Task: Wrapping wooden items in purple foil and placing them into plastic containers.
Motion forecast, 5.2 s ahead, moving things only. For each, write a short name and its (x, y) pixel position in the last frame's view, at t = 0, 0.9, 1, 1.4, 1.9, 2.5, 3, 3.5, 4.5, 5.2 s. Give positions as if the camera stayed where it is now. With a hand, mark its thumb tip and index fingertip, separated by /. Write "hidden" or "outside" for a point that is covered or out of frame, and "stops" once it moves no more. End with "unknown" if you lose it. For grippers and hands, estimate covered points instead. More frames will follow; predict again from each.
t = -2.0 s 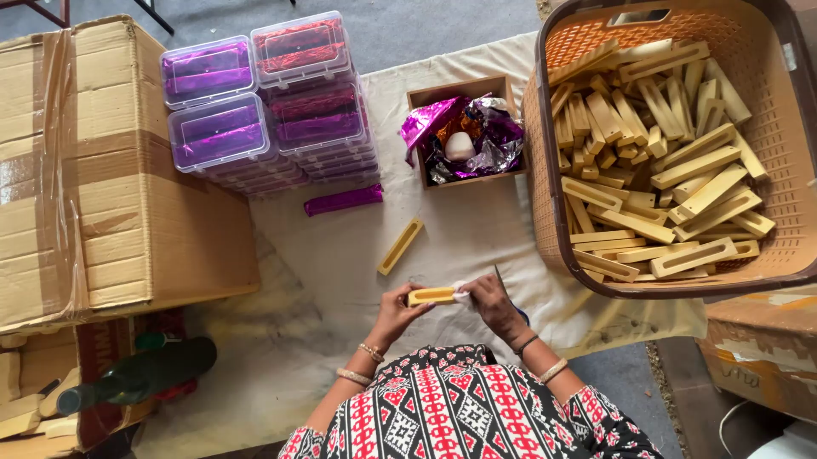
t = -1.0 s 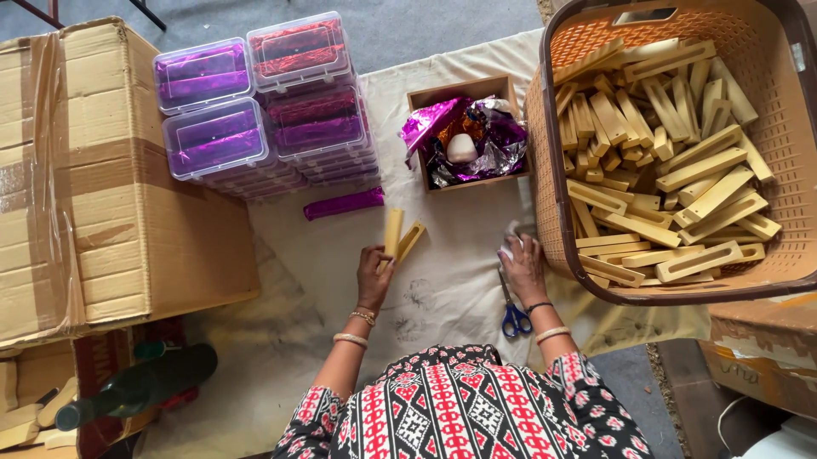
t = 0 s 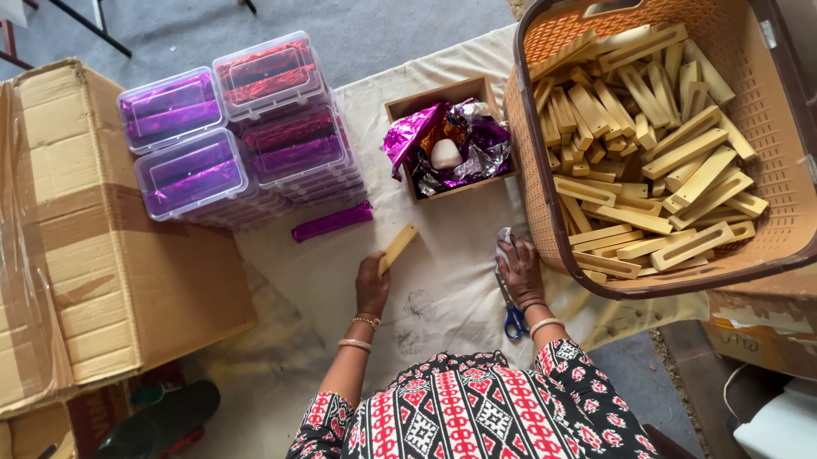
purple foil sheet with silver back: (483, 145) (483, 145) (483, 145) (483, 145) (481, 147) (462, 138) (456, 141) (467, 137) (466, 143) (482, 195)
left hand: (387, 267)/(382, 252) (419, 189)/(419, 183) (427, 175)/(429, 170) (467, 149)/(467, 128) (465, 141)/(462, 137) (445, 156)/(446, 141) (436, 170)/(439, 154) (473, 161)/(473, 136) (463, 171)/(456, 153) (460, 175)/(455, 152)
right hand: (498, 257)/(500, 240) (496, 257)/(498, 242) (495, 257)/(498, 242) (495, 260)/(497, 244) (495, 262)/(496, 246) (494, 265)/(494, 254) (477, 250)/(483, 234) (457, 196)/(459, 179) (505, 143)/(504, 141) (511, 206)/(508, 204)

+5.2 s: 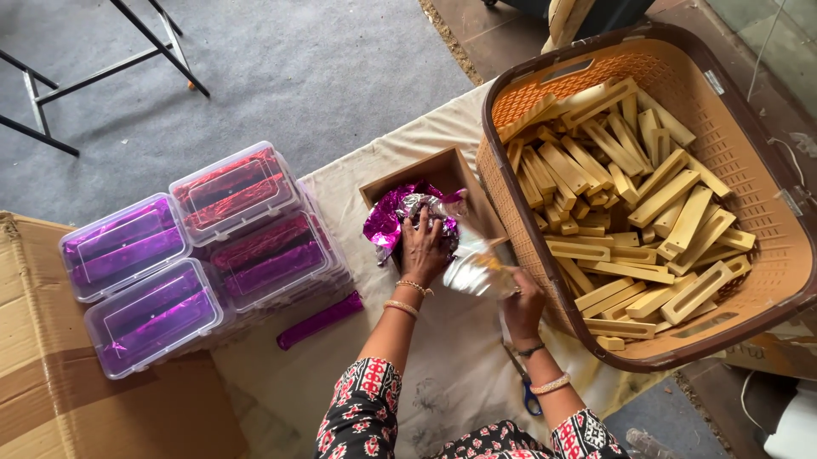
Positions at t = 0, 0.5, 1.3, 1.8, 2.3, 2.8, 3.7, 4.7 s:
purple foil sheet with silver back: (475, 265) (504, 258) (512, 287) (493, 335) (444, 365) (417, 277) (424, 296) (447, 354)
crumpled purple foil piece: (387, 219) (388, 214) (388, 220) (385, 218) (385, 218) (383, 217) (405, 232) (408, 242)
smooth white stone: hidden hidden hidden hidden hidden (419, 232) (424, 212) (424, 216)
left hand: (447, 241)/(438, 219) (460, 231)/(447, 211) (445, 232)/(445, 215) (449, 254)/(452, 241) (432, 357)/(430, 343) (401, 259)/(394, 259) (451, 263)/(452, 253) (432, 381)/(400, 350)
right hand: (506, 272)/(502, 269) (535, 285)/(533, 275) (545, 318)/(560, 304) (535, 331)/(516, 313) (487, 272)/(469, 269) (420, 250)/(415, 215) (421, 228)/(429, 194) (457, 307)/(457, 302)

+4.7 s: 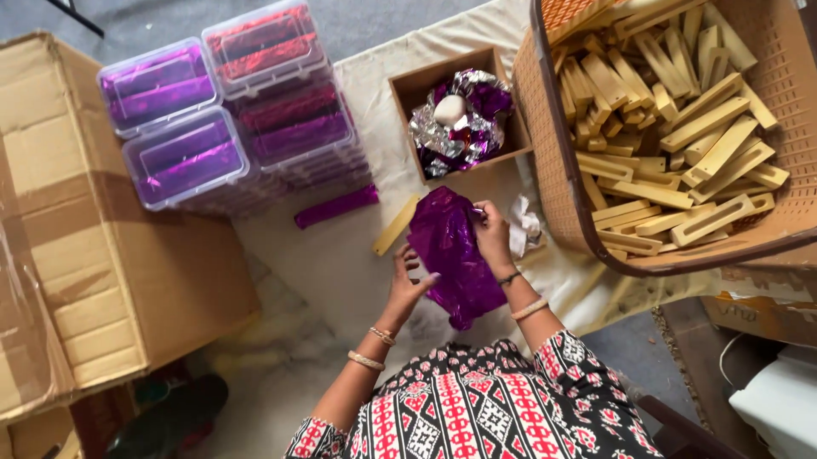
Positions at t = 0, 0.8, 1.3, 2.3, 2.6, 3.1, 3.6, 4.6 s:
purple foil sheet with silver back: (453, 255) (454, 300) (456, 298) (419, 289) (419, 296) (423, 303) (426, 304) (407, 280)
left hand: (436, 276)/(409, 245) (427, 306)/(407, 294) (438, 310)/(429, 291) (384, 294)/(384, 280) (379, 300)/(380, 285) (379, 297)/(376, 291) (372, 292)/(375, 292) (380, 286)/(376, 268)
right hand: (470, 212)/(471, 208) (473, 271)/(488, 255) (475, 261)/(483, 251) (458, 261)/(452, 247) (451, 283)/(449, 260) (453, 281)/(463, 277) (459, 257)/(462, 256) (439, 277)/(439, 236)

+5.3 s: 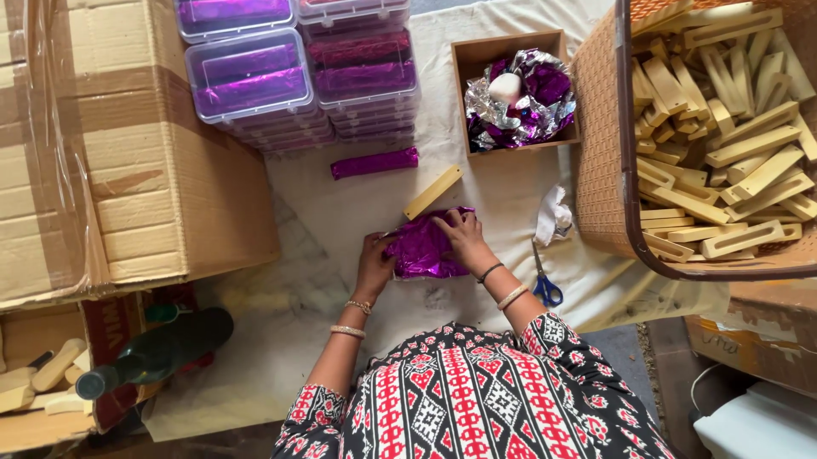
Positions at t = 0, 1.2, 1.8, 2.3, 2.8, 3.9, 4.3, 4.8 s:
left hand: (394, 256)/(394, 238) (400, 268)/(405, 257) (409, 270)/(410, 258) (416, 268)/(416, 264) (405, 264)/(403, 259) (418, 266)/(420, 241) (422, 266)/(418, 235) (428, 267)/(421, 232)
right hand: (442, 254)/(433, 217) (444, 258)/(433, 216) (445, 248)/(432, 215) (443, 255)/(431, 216) (441, 257)/(432, 216) (449, 272)/(440, 227) (441, 259)/(429, 239) (469, 232)/(475, 202)

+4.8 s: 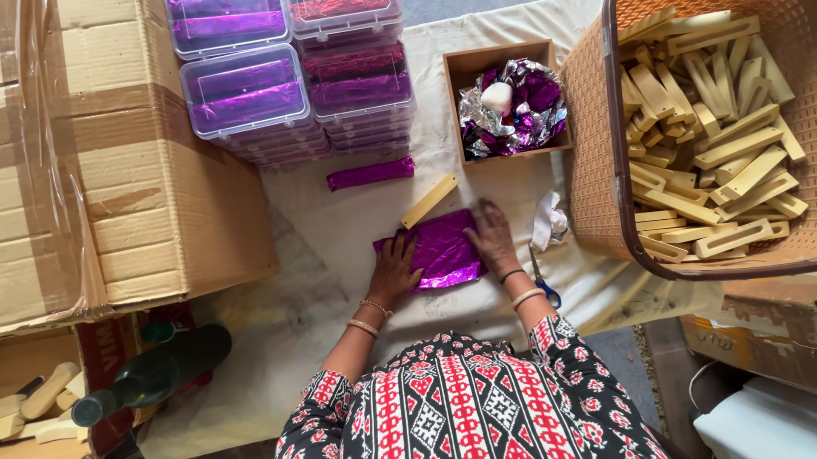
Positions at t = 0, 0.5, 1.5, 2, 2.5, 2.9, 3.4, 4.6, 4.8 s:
purple foil sheet with silver back: (434, 251) (435, 251) (452, 241) (458, 240) stops
left hand: (422, 271)/(414, 236) (428, 271)/(422, 236) (426, 254)/(429, 233) (450, 262)/(457, 237) (459, 272)/(457, 231) (457, 273)/(457, 231) (456, 274)/(456, 232) (469, 219)/(467, 214) (472, 216)/(470, 204)
right hand: (461, 235)/(467, 206) (460, 215)/(468, 209) (460, 251)/(471, 212) (456, 265)/(461, 215) (466, 274)/(479, 227) (490, 235)/(489, 227) (470, 239)/(479, 206) (513, 234)/(517, 219) (535, 274)/(538, 271)

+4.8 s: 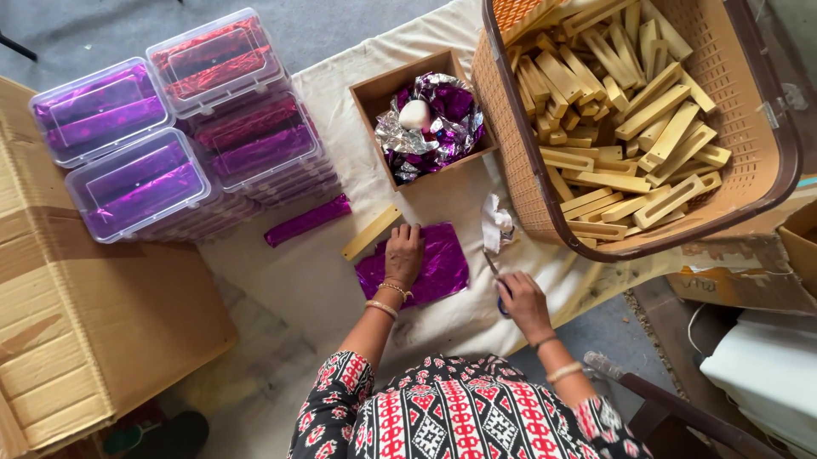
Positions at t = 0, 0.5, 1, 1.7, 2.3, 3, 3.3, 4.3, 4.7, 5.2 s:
purple foil sheet with silver back: (416, 266) (412, 269) (414, 286) (408, 304) (400, 304) (404, 304) (406, 303) (412, 312) (416, 312) (418, 319)
blue-handled scissors: (499, 282) (500, 290) (494, 285) (491, 303) stops
left hand: (422, 240)/(418, 228) (421, 241)/(420, 231) (423, 259)/(423, 251) (416, 274)/(417, 266) (419, 282)/(427, 274) (426, 286)/(432, 277) (427, 286)/(433, 276) (434, 293)/(440, 283) (438, 298)/(443, 287) (430, 296)/(425, 287)
right hand: (497, 284)/(500, 279) (507, 309)/(507, 282) (501, 300)/(493, 274) (511, 310)/(481, 309) (510, 319)/(483, 306) (507, 319)/(482, 311) (507, 318)/(483, 312) (499, 317)/(481, 304) (500, 322)/(468, 284) (502, 319)/(469, 292)

